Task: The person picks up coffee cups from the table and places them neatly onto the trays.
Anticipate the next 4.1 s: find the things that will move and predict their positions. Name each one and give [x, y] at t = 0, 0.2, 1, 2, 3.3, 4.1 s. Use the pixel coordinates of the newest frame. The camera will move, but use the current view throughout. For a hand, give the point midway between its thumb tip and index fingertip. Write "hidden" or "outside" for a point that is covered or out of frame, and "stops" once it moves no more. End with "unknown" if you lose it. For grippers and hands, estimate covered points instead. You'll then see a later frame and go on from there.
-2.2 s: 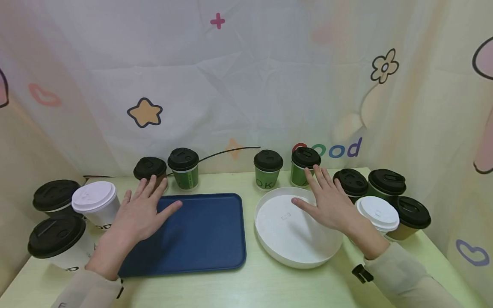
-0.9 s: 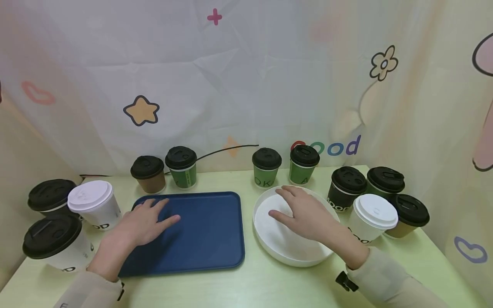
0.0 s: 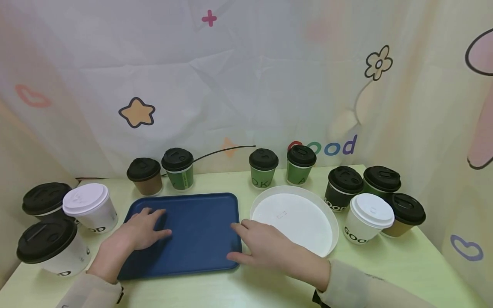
blue rectangular tray: [179, 234] [179, 234] [179, 233] [180, 238] [179, 243] [179, 244]
left hand: [175, 216] [174, 218] [174, 225] [175, 230] [176, 234] [153, 244]
right hand: [234, 235] [231, 241] [237, 250] [241, 254] stops

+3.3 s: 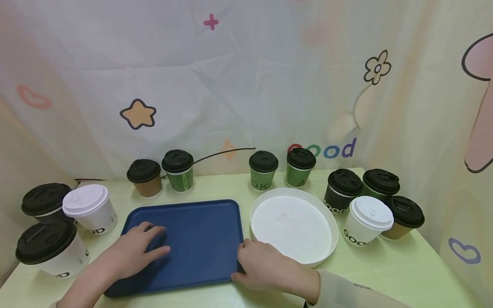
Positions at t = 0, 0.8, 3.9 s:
white cup with black lid: [53, 249] [53, 249] [65, 245]
left hand: [176, 235] [153, 245] [86, 237]

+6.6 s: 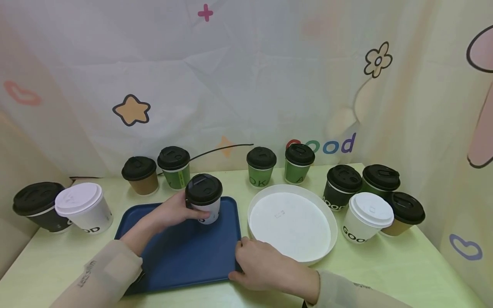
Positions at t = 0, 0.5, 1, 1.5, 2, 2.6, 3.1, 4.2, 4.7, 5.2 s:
left hand: [214, 197] [220, 195] [217, 198] [199, 204] [176, 210] [147, 221] [120, 231] [100, 217] [106, 208] [105, 202]

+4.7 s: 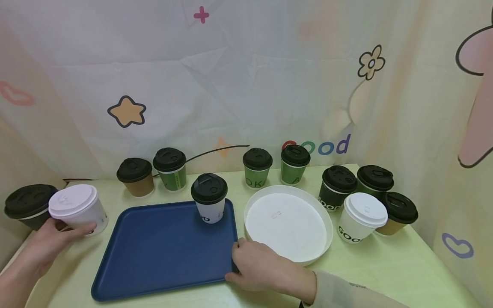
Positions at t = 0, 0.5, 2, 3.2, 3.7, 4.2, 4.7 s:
white cup with white lid: [78, 210] [80, 210] [142, 205] [169, 204] stops
left hand: [101, 210] [100, 204] [154, 201] [179, 200] [179, 201] [159, 207] [135, 209]

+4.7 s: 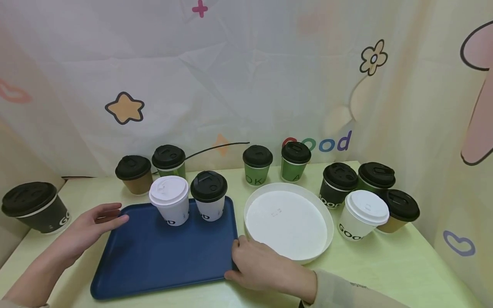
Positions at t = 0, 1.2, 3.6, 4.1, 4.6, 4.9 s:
black cup with black lid: [36, 208] [36, 208] hidden [62, 204] [82, 202] [101, 201]
left hand: [134, 207] [72, 219] unknown

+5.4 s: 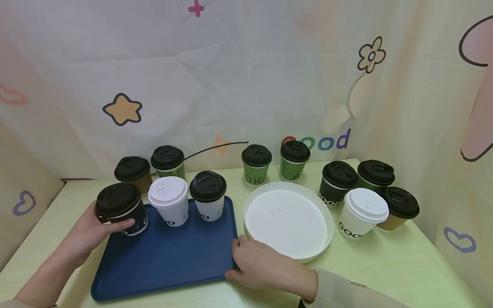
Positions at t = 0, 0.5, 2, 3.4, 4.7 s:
brown cup with black lid: [134, 174] [134, 174] [134, 174] [132, 172] [82, 203]
left hand: [134, 205] [142, 205] [124, 177] [131, 167] [82, 195]

